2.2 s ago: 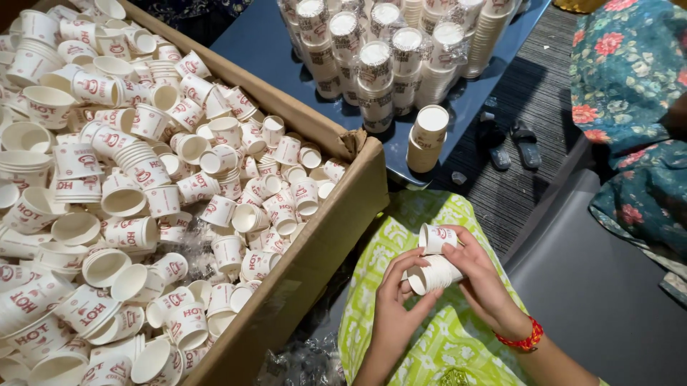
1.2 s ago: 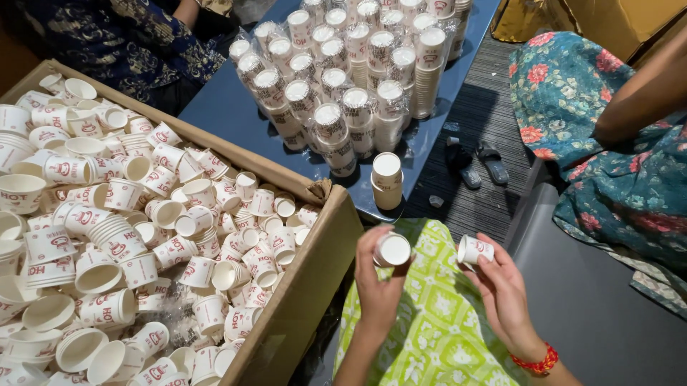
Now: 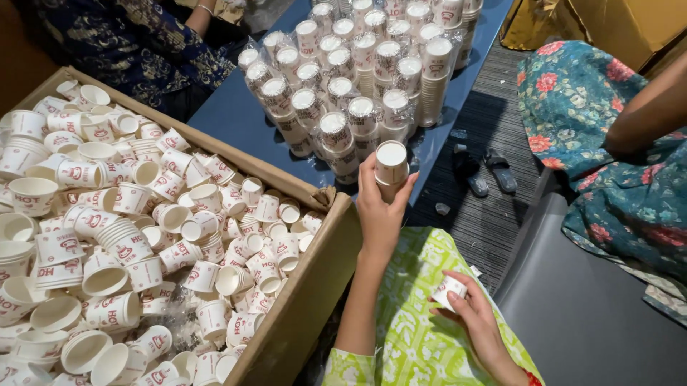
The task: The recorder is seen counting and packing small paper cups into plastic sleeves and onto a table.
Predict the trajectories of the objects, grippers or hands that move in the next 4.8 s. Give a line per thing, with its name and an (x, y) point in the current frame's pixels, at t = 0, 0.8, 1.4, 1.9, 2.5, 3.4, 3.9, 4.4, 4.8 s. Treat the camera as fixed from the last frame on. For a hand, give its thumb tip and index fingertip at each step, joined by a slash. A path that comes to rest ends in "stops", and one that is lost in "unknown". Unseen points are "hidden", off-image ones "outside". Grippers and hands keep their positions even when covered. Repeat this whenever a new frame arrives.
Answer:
tall stack of paper cups: (390, 188) (387, 176) (382, 175) (397, 163) (394, 167) (390, 173) (381, 163) stops
small white paper cup: (450, 293) (379, 155) (371, 160) hidden hidden hidden hidden hidden hidden
left hand: (414, 174)/(384, 153) (404, 177)/(372, 162) (389, 173)/(370, 160) (389, 174)/(376, 158) (403, 174)/(377, 157) (396, 181)/(373, 167) (387, 243)/(346, 218) outside outside
right hand: (451, 293)/(443, 275) (372, 173)/(378, 141) (361, 176)/(363, 134) (298, 231)/(300, 137) (340, 177)/(376, 102) (287, 266)/(281, 202) (295, 298)/(283, 253) (328, 343)/(322, 339) (301, 356)/(297, 350)

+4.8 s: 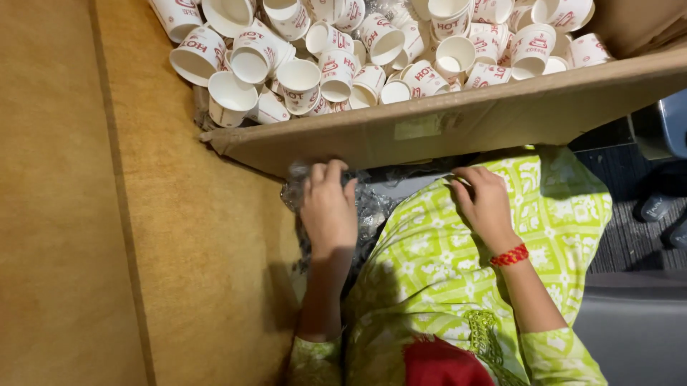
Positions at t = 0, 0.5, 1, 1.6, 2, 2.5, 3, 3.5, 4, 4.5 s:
clear plastic sleeve: hidden (396, 194) (544, 234) (652, 335) (662, 372) (674, 345) outside outside outside outside
left hand: (354, 181)/(343, 170) (389, 206)/(399, 184) (531, 229)/(523, 222) (680, 279)/(671, 276) outside outside outside outside outside outside
right hand: (455, 183)/(456, 175) (419, 204)/(411, 187) (561, 249)/(588, 214) outside (663, 286)/(643, 267) (674, 282)/(664, 264) (582, 327)/(582, 298) (573, 332)/(559, 316) (562, 329)/(542, 326) (548, 356)/(536, 365)

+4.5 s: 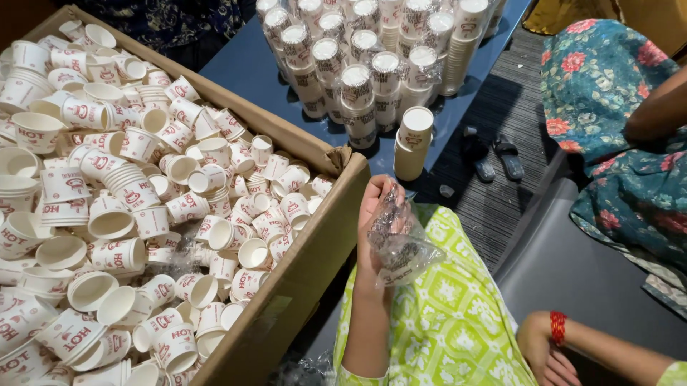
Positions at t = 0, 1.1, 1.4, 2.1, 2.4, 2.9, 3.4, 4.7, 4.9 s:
tall stack of paper cups: (412, 144) (412, 144) (412, 144) (395, 134) (391, 147) (397, 246) (389, 292) (368, 225) (335, 219)
clear plastic sleeve: (399, 241) (470, 215) (413, 98) (405, 132) (401, 142) (411, 259) (401, 299) (376, 228) (342, 221)
left hand: (391, 188)/(392, 186) (385, 158)/(385, 161) (375, 97)/(378, 110) (381, 148)/(378, 154) (377, 163)/(373, 172) (385, 195)/(383, 194) (398, 203)/(391, 203) (421, 224)/(393, 197) (374, 220)/(362, 202)
right hand: (489, 327)/(496, 342) (425, 185)/(420, 187) (428, 105)/(424, 105) (419, 138)/(420, 143) (417, 156)/(420, 160) (421, 193)/(417, 196) (425, 264)/(407, 249) (419, 233)/(409, 218) (418, 233)/(415, 226)

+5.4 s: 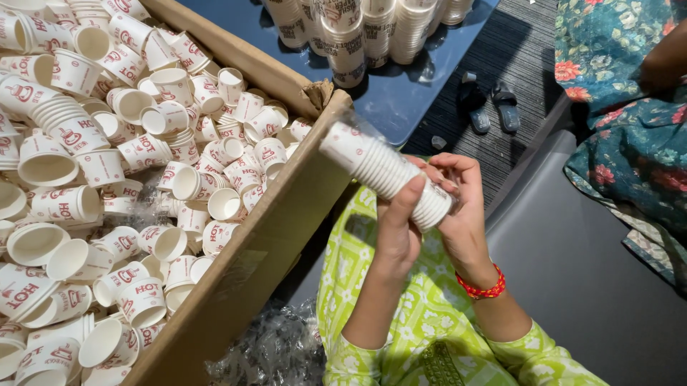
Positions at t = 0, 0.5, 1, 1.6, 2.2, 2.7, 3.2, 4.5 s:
tall stack of paper cups: (386, 175) (352, 178) (367, 197) (388, 149) (400, 71) (404, 30) outside outside
clear plastic sleeve: (386, 175) (352, 176) (367, 194) (388, 146) (400, 71) (404, 30) (391, 0) outside
bunch of sleeved cup stacks: (363, 32) (363, 32) (363, 32) (363, 32) (363, 32) outside outside outside
left hand: (421, 182)/(415, 164) (391, 173)/(381, 160) (427, 182)/(396, 162) (427, 165)/(409, 147) (424, 119)/(349, 93) (432, 40)/(317, 28) (418, 18)/outside (270, 373)/(248, 312)
right hand: (417, 198)/(441, 165) (424, 196)/(435, 186) (434, 209)/(417, 180) (419, 178)/(429, 138) (380, 106)/(412, 74) (407, 63)/(446, 15) (394, 51)/(423, 3) (389, 110)/(411, 80)

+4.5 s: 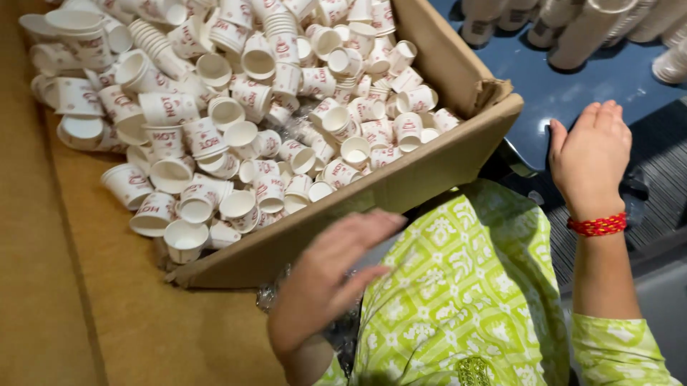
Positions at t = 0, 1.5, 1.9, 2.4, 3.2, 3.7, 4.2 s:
small white paper cup: hidden (541, 159) (583, 134) (594, 138) (582, 142) stops
short stack of paper cups: hidden (582, 182) (676, 149) (612, 143) (592, 125) stops
few nested paper cups: hidden hidden hidden hidden (339, 167) (336, 134) (469, 231)
left hand: (390, 271)/(395, 218) (575, 167)/(567, 138) (607, 147)/(595, 111) (591, 152)/(606, 117) (588, 181)/(593, 97) (575, 180)/(564, 101) (490, 237)/(489, 218)
right hand: (557, 132)/(597, 113) (554, 196)/(564, 145) (621, 155)/(681, 141) (554, 166)/(621, 125) (344, 173)/(326, 158) (340, 125)/(350, 111) (447, 216)/(462, 203)

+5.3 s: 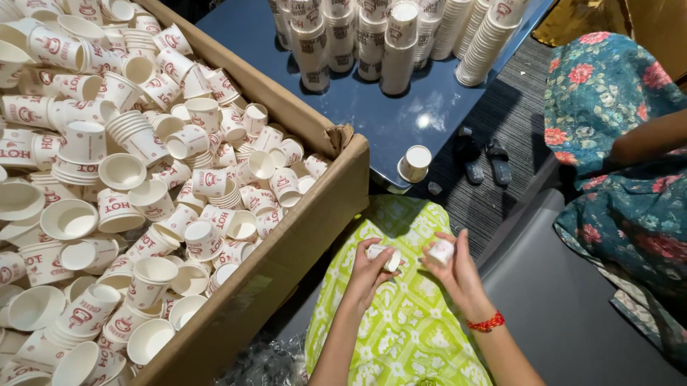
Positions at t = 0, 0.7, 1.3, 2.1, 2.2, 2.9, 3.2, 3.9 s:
few nested paper cups: (440, 252) (405, 142) (393, 149) hidden hidden hidden hidden hidden
small white paper cup: (384, 257) (383, 251) (385, 252) (387, 142) stops
short stack of paper cups: hidden hidden hidden hidden hidden hidden (224, 236) (324, 259)
left hand: (389, 251)/(381, 241) (387, 249)/(386, 244) (394, 257)/(380, 231) (394, 260)/(379, 237) (392, 260)/(379, 238) (387, 255)/(386, 243) (386, 255)/(386, 243) (368, 257)/(376, 237)
right hand: (459, 234)/(436, 235) (397, 151)/(415, 120) (392, 192)/(425, 158) (372, 144)/(385, 106) (369, 154)/(380, 121) (232, 210)/(195, 214) (224, 240)/(183, 232) (345, 277)/(341, 266)

